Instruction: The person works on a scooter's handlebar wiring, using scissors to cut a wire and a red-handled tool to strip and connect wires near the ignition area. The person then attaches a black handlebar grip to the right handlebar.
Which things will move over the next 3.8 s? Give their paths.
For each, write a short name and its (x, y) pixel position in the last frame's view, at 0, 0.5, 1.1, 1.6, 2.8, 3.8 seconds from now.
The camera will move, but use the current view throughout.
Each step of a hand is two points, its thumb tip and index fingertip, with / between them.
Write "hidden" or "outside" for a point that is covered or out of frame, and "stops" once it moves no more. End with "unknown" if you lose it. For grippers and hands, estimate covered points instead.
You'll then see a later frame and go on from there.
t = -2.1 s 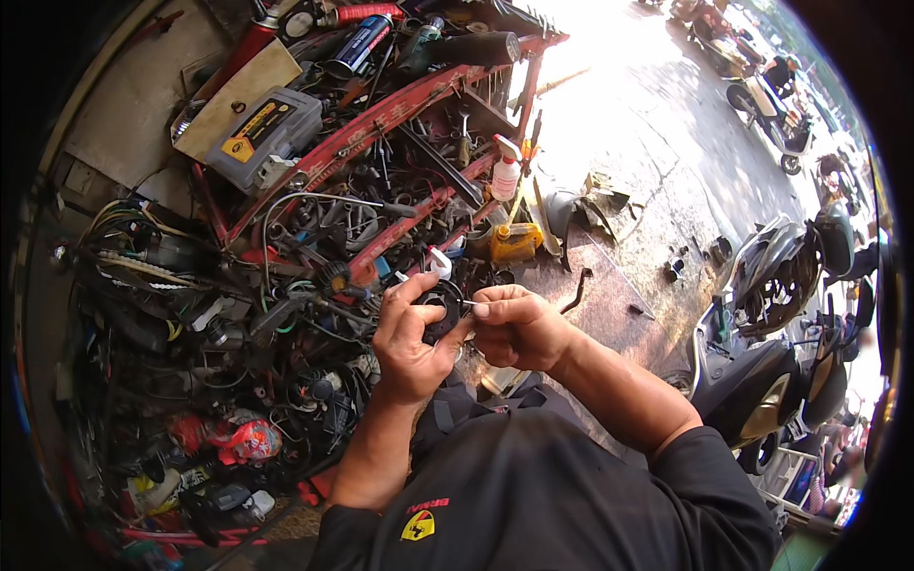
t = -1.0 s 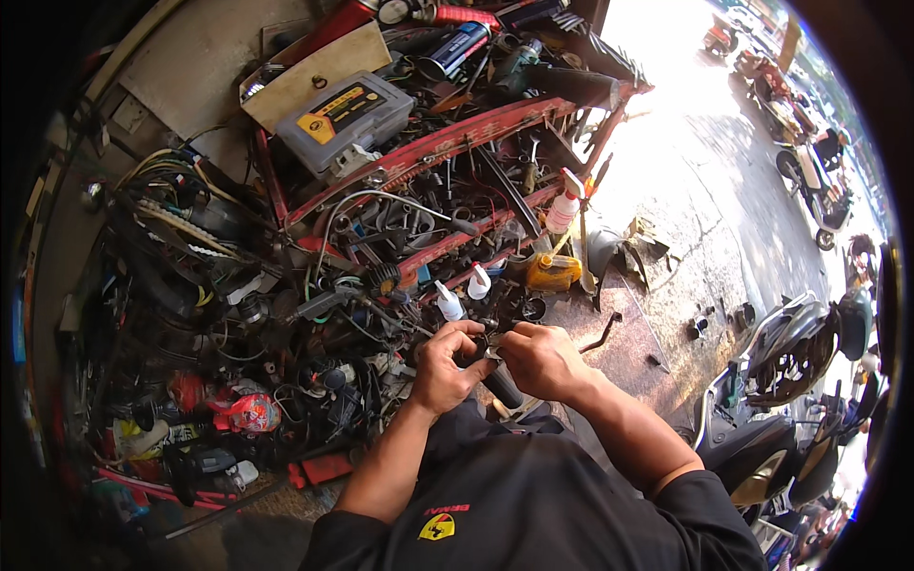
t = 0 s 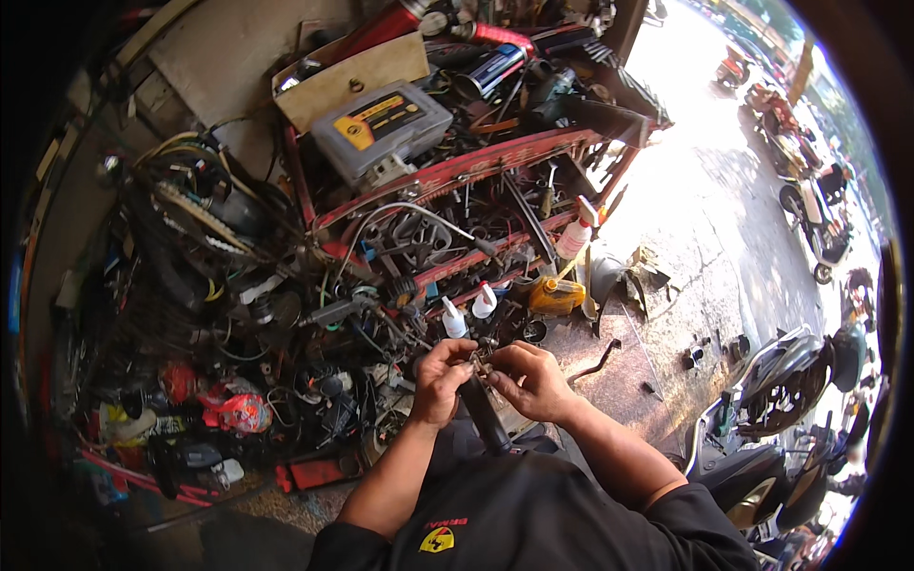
black handlebar throttle grip with wire: (481, 407) (468, 416) (480, 420) (501, 409) (448, 407) (458, 408)
teal and black cordless impact driver: (578, 104) (578, 104) (578, 104) (578, 104) (563, 104) (551, 114)
left hand: (466, 366)/(474, 347) (464, 372)/(481, 353) (485, 353)/(495, 355) (522, 381)/(527, 380) (460, 364)/(473, 364) (453, 351)/(464, 351)
right hand: (490, 380)/(492, 361) (504, 359)/(496, 353) (514, 373)/(508, 368) (546, 374)/(542, 364) (579, 130)/(591, 111) (570, 266)/(574, 265)

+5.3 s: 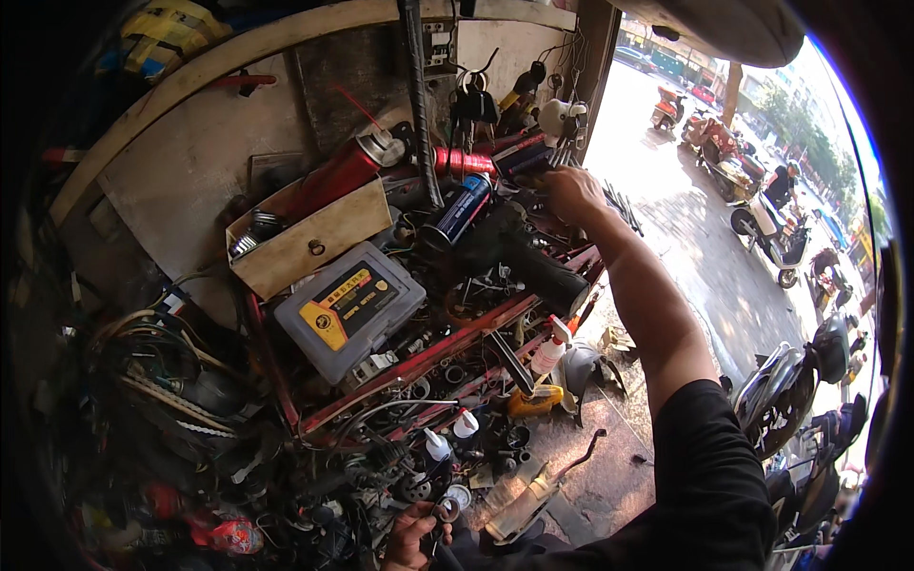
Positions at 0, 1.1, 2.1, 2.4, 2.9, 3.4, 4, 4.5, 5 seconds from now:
black handlebar throttle grip with wire: (440, 552) (614, 509) (721, 402) (731, 361) (736, 304) (743, 271) (759, 245) (772, 248) (781, 251)
black-handled scissors: hidden (712, 442) (750, 418) (753, 367) (753, 316) (759, 284) (770, 258) (781, 259) (788, 263)
left hand: (427, 519)/(433, 508) (617, 462)/(624, 457) (728, 383)/(729, 384) (737, 350)/(738, 351) (741, 302)/(741, 305) (749, 268)/(749, 274) (766, 248)/(764, 250) (777, 250)/(776, 252) (786, 256)/(786, 258)
right hand: (545, 199)/(545, 189) (722, 460)/(716, 455) (757, 418)/(750, 418) (757, 365)/(749, 372) (752, 308)/(747, 315) (758, 277)/(754, 283) (770, 252)/(767, 257) (780, 255)/(778, 259) (787, 259)/(787, 262)

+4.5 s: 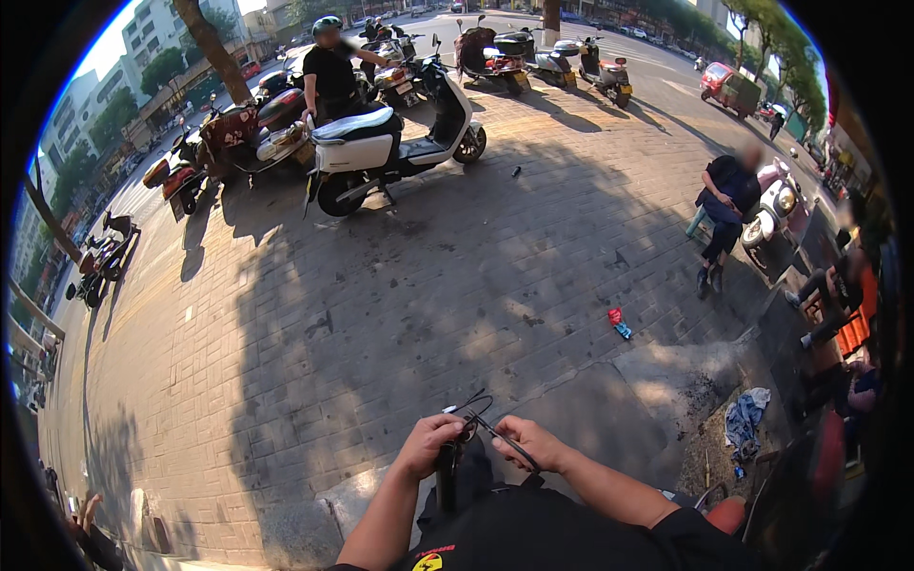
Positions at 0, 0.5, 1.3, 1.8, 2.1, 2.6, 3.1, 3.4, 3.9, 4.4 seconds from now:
black handlebar throttle grip with wire: (447, 474) (451, 267) (458, 139) (460, 107) (463, 106) (452, 102) (433, 123) (427, 132) (415, 142) (420, 145)
black-handled scissors: (503, 441) (497, 257) (476, 131) (482, 114) (485, 104) (470, 96) (456, 118) (442, 134) (436, 156) (422, 131)
left hand: (460, 427)/(466, 427) (471, 246)/(475, 247) (464, 135)/(471, 132) (469, 104)/(477, 104) (472, 100)/(481, 102) (457, 93)/(465, 97) (427, 115)/(431, 118) (418, 131)/(421, 133) (410, 145)/(414, 148) (413, 146)/(415, 148)
right hand: (491, 443)/(494, 439) (485, 256)/(489, 258) (471, 130)/(472, 134) (477, 115)/(475, 115) (483, 104)/(480, 107) (464, 96)/(465, 99) (451, 118)/(453, 120) (438, 135)/(439, 136) (431, 156)/(434, 158) (417, 133)/(416, 133)

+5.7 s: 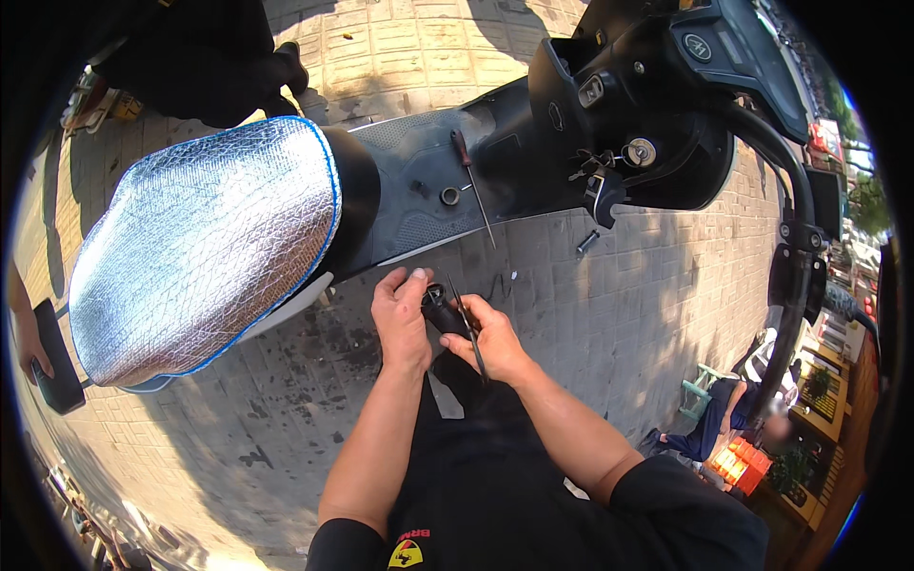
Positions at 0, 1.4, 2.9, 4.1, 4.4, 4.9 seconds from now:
black handlebar throttle grip with wire: (447, 320) (622, 497) (609, 483) (613, 491) (612, 491) (608, 468)
black-handled scissors: (468, 330) (629, 473) (626, 465) (654, 489) (652, 478) (651, 453)
left hand: (414, 269)/(408, 267) (640, 482)/(639, 479) (629, 459)/(623, 461) (623, 479)/(624, 475) (625, 477)/(623, 472) (624, 452)/(621, 448)
right hand: (440, 343)/(449, 308) (615, 476)/(652, 465) (622, 469)/(636, 453) (646, 478)/(672, 484) (633, 477)/(667, 471) (635, 449)/(667, 440)

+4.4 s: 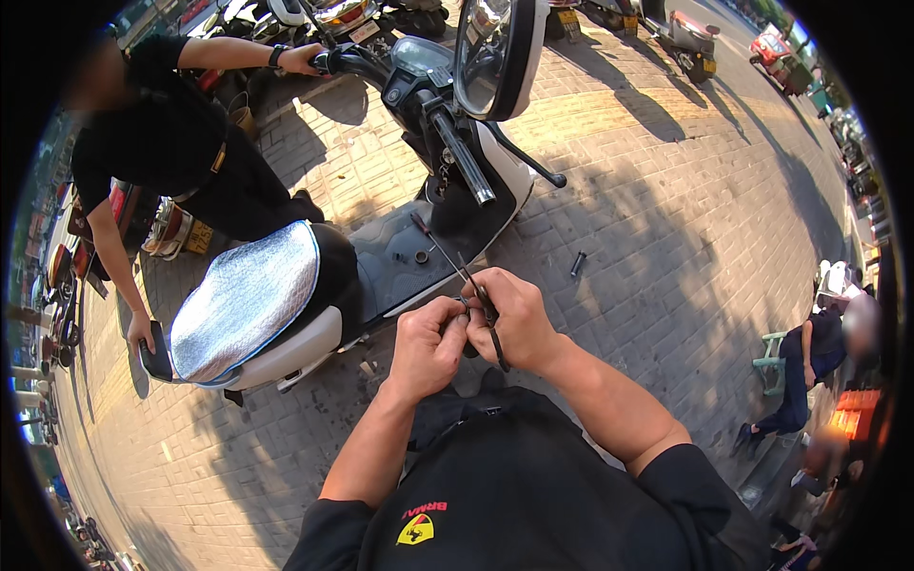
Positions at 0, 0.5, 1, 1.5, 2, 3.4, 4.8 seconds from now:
black handlebar throttle grip with wire: (466, 340) (447, 316) (416, 272) (423, 280) (446, 324) (463, 329) (454, 330)
black-handled scissors: (486, 311) (467, 287) (434, 268) (441, 284) (533, 300) (470, 317) (467, 314)
left hand: (462, 318)/(463, 318) (448, 296)/(451, 298) (413, 278)/(414, 280) (419, 288)/(420, 290) (438, 321)/(439, 328) (458, 300)/(462, 304) (447, 298)/(451, 302)
right hand: (471, 317)/(471, 287) (459, 293)/(455, 264) (425, 267)/(421, 237) (437, 277)/(430, 253) (520, 296)/(529, 275) (470, 326)/(483, 297) (469, 325)/(483, 319)

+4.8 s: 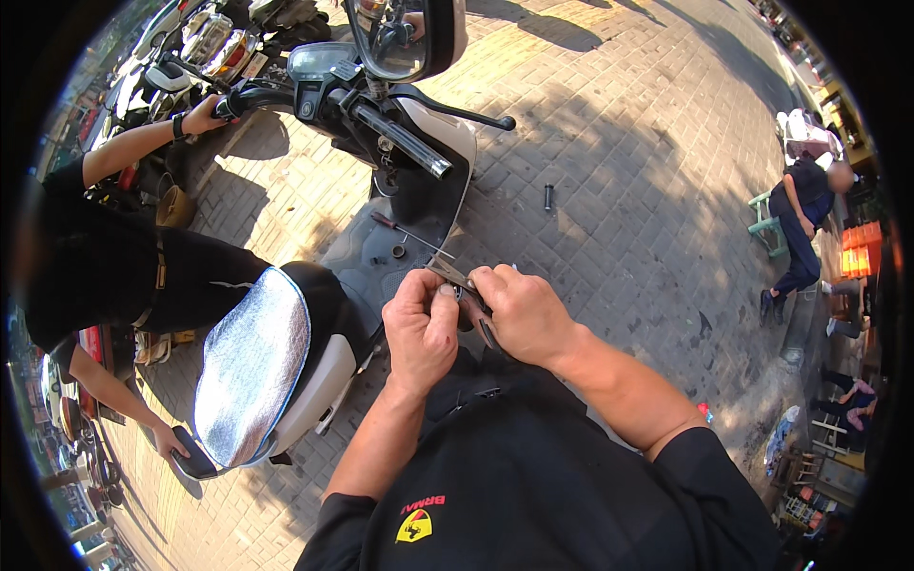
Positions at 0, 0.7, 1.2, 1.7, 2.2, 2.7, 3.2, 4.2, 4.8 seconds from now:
black handlebar throttle grip with wire: (463, 314) (466, 319) (468, 300) (473, 311) (469, 300) (462, 300) (476, 301) (481, 297) (479, 289)
black-handled scissors: (468, 293) (468, 293) (477, 292) (473, 283) (478, 290) (503, 292) (511, 254) (507, 255) (510, 247)
left hand: (442, 286)/(448, 288) (445, 285)/(452, 286) (445, 276)/(452, 285) (452, 275)/(463, 282) (451, 276)/(457, 287) (445, 284)/(448, 292) (463, 283)/(471, 287) (464, 286)/(469, 293) (475, 295)/(470, 284)
right hand: (474, 302)/(486, 291) (473, 309)/(483, 286) (472, 306)/(487, 292) (480, 297)/(491, 282) (477, 300)/(488, 287) (487, 303)/(494, 322) (487, 282)/(482, 246) (490, 285)/(477, 259) (492, 280)/(481, 254)

